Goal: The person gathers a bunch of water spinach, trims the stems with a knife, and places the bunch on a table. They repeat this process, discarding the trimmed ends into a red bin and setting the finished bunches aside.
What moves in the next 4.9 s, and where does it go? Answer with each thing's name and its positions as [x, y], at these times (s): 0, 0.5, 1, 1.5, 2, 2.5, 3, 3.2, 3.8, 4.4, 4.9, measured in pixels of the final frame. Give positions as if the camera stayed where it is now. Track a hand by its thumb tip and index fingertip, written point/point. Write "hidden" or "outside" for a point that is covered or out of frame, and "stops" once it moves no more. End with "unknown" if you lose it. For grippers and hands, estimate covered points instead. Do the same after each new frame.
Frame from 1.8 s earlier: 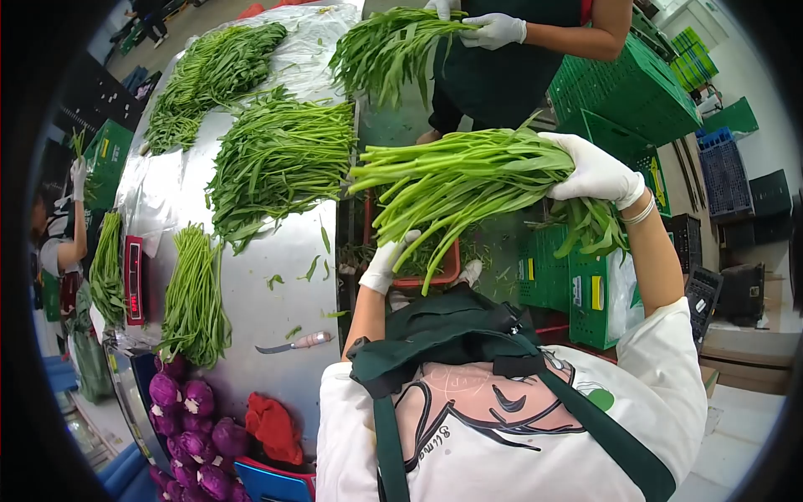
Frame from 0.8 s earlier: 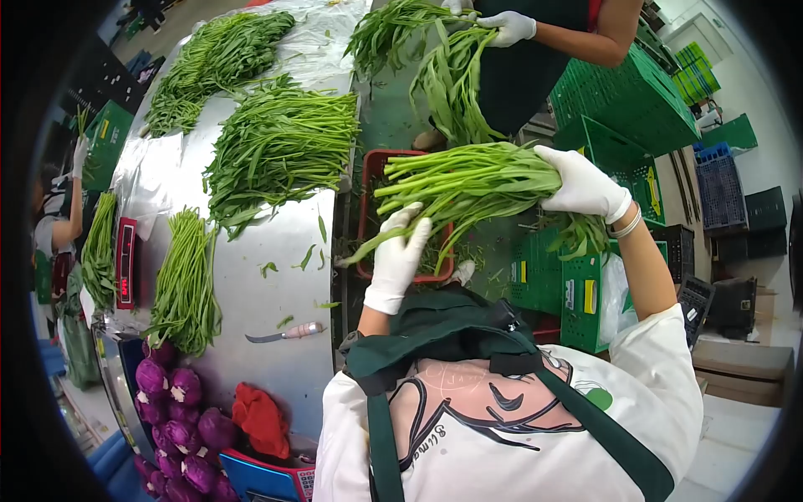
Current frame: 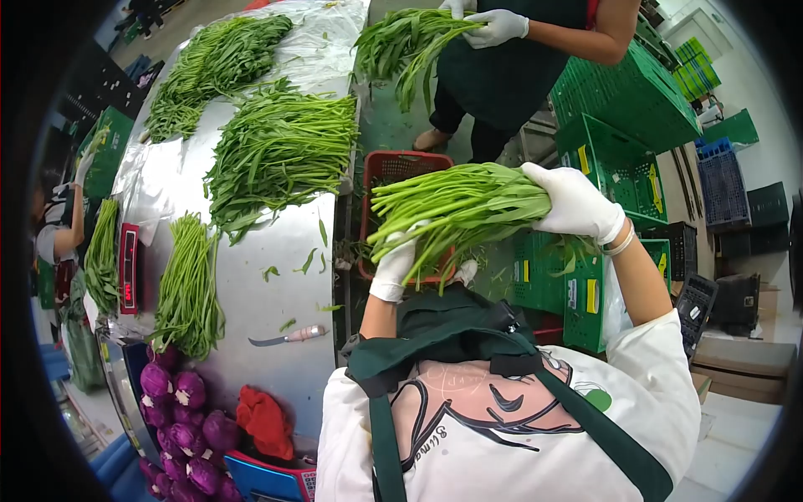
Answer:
bunch of water spinach: [483, 203] [493, 195] [474, 202] [462, 211] [475, 200] [477, 198] [481, 191] [472, 198] [467, 157] [472, 150] [475, 157]
left hand: [417, 223]/[423, 210] [381, 220]/[389, 210] [395, 235]/[378, 203] [379, 248]/[375, 226] [341, 233]/[346, 229] [391, 196]/[395, 190] [383, 211]/[389, 201] [402, 187]/[407, 183] [403, 212]/[400, 189] [344, 201]/[348, 189] [415, 207]/[415, 193]
right hand: [529, 214]/[526, 183] [551, 214]/[535, 174] [528, 220]/[518, 182] [514, 224]/[506, 190] [532, 216]/[518, 178] [526, 220]/[516, 182] [541, 209]/[528, 169] [530, 219]/[514, 177] [536, 182]/[511, 137] [536, 174]/[512, 136] [531, 180]/[512, 143]

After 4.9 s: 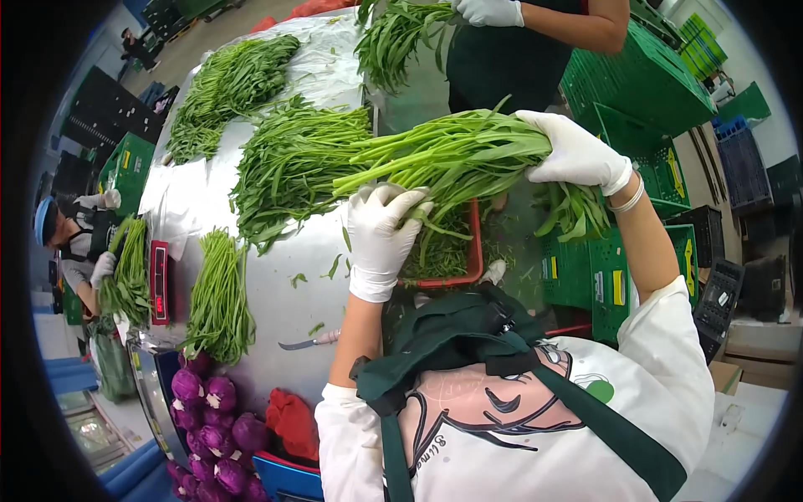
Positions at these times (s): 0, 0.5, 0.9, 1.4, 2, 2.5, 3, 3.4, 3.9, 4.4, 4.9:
bunch of water spinach: [474, 153] [521, 90] [476, 139] [465, 162] [474, 172] [488, 151] [475, 165] [483, 158] [453, 159] [442, 194] [446, 183]
left hand: [424, 206]/[422, 193] [407, 239]/[400, 220] [418, 206]/[427, 190] [425, 211]/[428, 192] [420, 216]/[433, 206] [410, 245]/[396, 233] [410, 231]/[420, 210] [387, 242]/[394, 246] [398, 220]/[395, 217] [423, 221]/[429, 208] [338, 233]/[342, 255]
right hand: [530, 170]/[509, 136] [587, 124]/[568, 78] [550, 159]/[520, 118] [531, 173]/[505, 141] [541, 180]/[517, 144] [557, 164]/[534, 122] [542, 182]/[523, 147] [541, 174]/[530, 139] [520, 178]/[507, 141] [498, 210]/[494, 174] [520, 189]/[496, 152]

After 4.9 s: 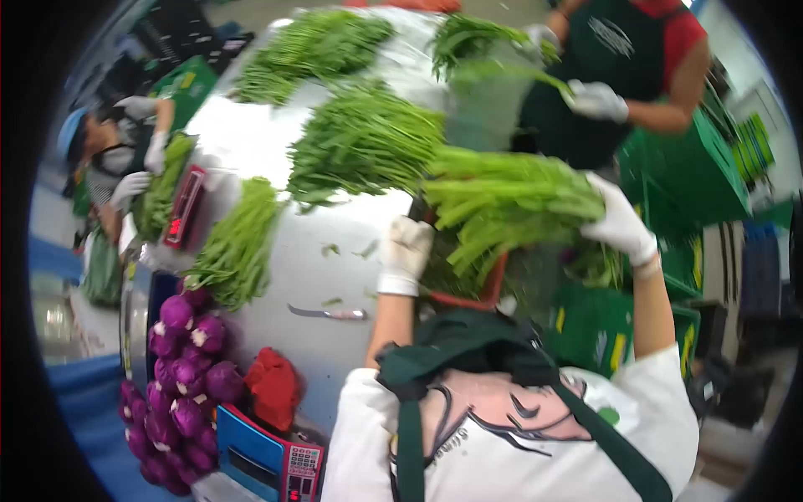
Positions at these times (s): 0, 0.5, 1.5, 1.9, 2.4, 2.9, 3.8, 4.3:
bunch of water spinach: [521, 201] [531, 205] [571, 185] [590, 179] [578, 203] [590, 206] [574, 145] [575, 159]
left hand: [396, 216]/[394, 238] [457, 220]/[470, 203] [411, 227]/[405, 251] [452, 266]/[432, 245] [483, 190]/[482, 182] [459, 259]/[442, 237] [527, 205]/[523, 223] [500, 233]/[490, 251]
right hand: [581, 226]/[570, 188] [591, 236]/[575, 188] [627, 207]/[606, 161] [648, 209]/[632, 159] [639, 233]/[622, 182] [644, 236]/[628, 184] [621, 177]/[602, 143] [627, 192]/[606, 149]

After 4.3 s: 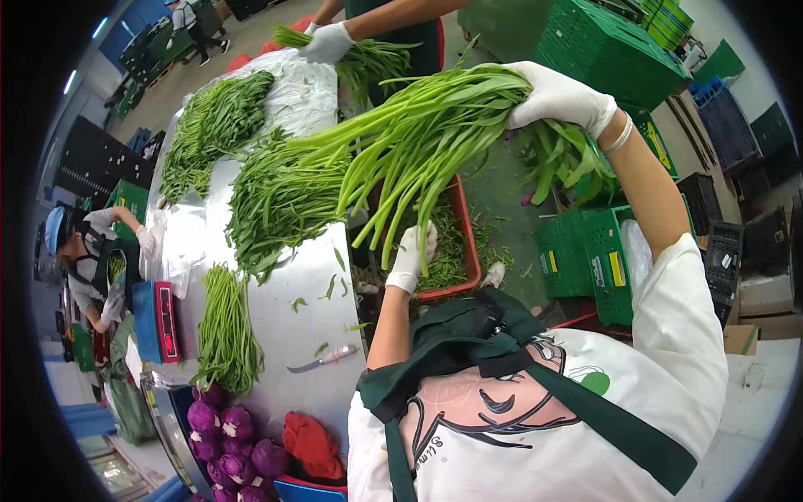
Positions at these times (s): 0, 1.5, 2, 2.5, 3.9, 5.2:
bunch of water spinach: [439, 123] [441, 167] [468, 163] [477, 179] [443, 154] [436, 179]
left hand: [429, 221]/[427, 242] [400, 143]/[462, 146] [333, 178]/[425, 175] [367, 231]/[489, 223] [411, 236]/[445, 219] [457, 259]/[464, 243]
right hand: [510, 126]/[471, 94] [524, 147]/[452, 115] [539, 145]/[480, 124] [539, 143]/[486, 131] [528, 100]/[483, 21] [463, 229]/[465, 216]

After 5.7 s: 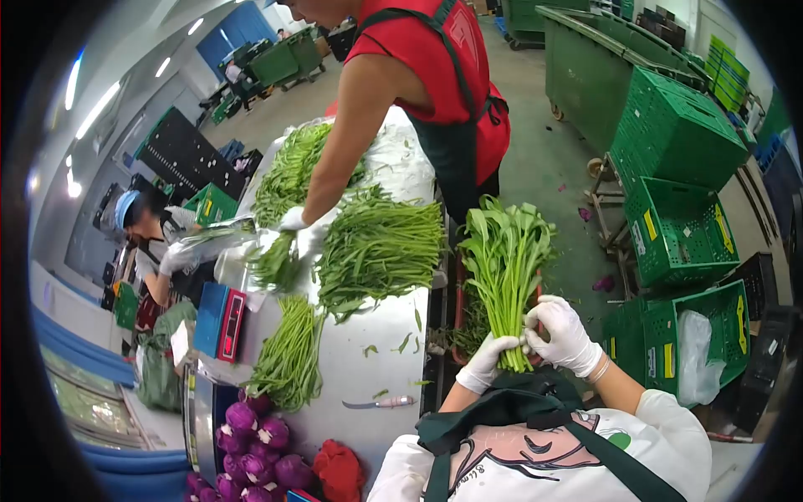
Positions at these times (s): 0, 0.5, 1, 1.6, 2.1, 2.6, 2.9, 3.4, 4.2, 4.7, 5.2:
bunch of water spinach: [506, 274] [477, 267] [481, 269] [491, 265] [503, 268] [497, 272] [493, 275] [499, 270] [497, 269] [488, 267] [508, 274]
left hand: [515, 341]/[527, 325] [508, 337]/[510, 311] [510, 338]/[504, 319] [517, 325]/[502, 309] [522, 325]/[505, 311] [517, 331]/[510, 313] [514, 334]/[507, 315] [510, 328]/[493, 313] [509, 318]/[494, 309] [502, 321]/[481, 308] [512, 333]/[497, 316]
right hand: [529, 330]/[533, 325] [543, 305]/[549, 293] [602, 236]/[604, 235] [504, 319]/[508, 312] [524, 319]/[524, 321] [528, 311]/[524, 313] [523, 331]/[519, 325] [506, 308]/[515, 297] [504, 319]/[507, 310] [518, 340]/[520, 331] [523, 279]/[509, 283]

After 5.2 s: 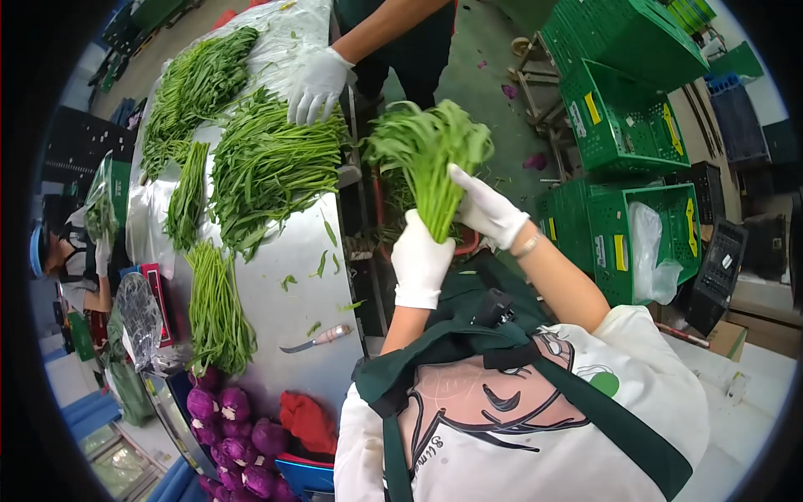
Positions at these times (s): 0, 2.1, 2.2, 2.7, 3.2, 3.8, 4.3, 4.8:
bunch of water spinach: [430, 166] [401, 197] [405, 196] [410, 191] [410, 188] [445, 160] [488, 142] [487, 179]
left hand: [445, 239]/[422, 220] [464, 267]/[455, 236] [468, 267]/[459, 239] [475, 264]/[466, 239] [465, 269]/[458, 242] [486, 241]/[466, 215] [491, 267]/[465, 232] [475, 255]/[461, 241]
right hand: [451, 171]/[432, 176] [493, 231]/[494, 213] [478, 224]/[481, 205] [444, 231]/[453, 213] [566, 141]/[556, 137] [455, 233]/[450, 210] [497, 204]/[503, 186] [499, 218]/[510, 206]

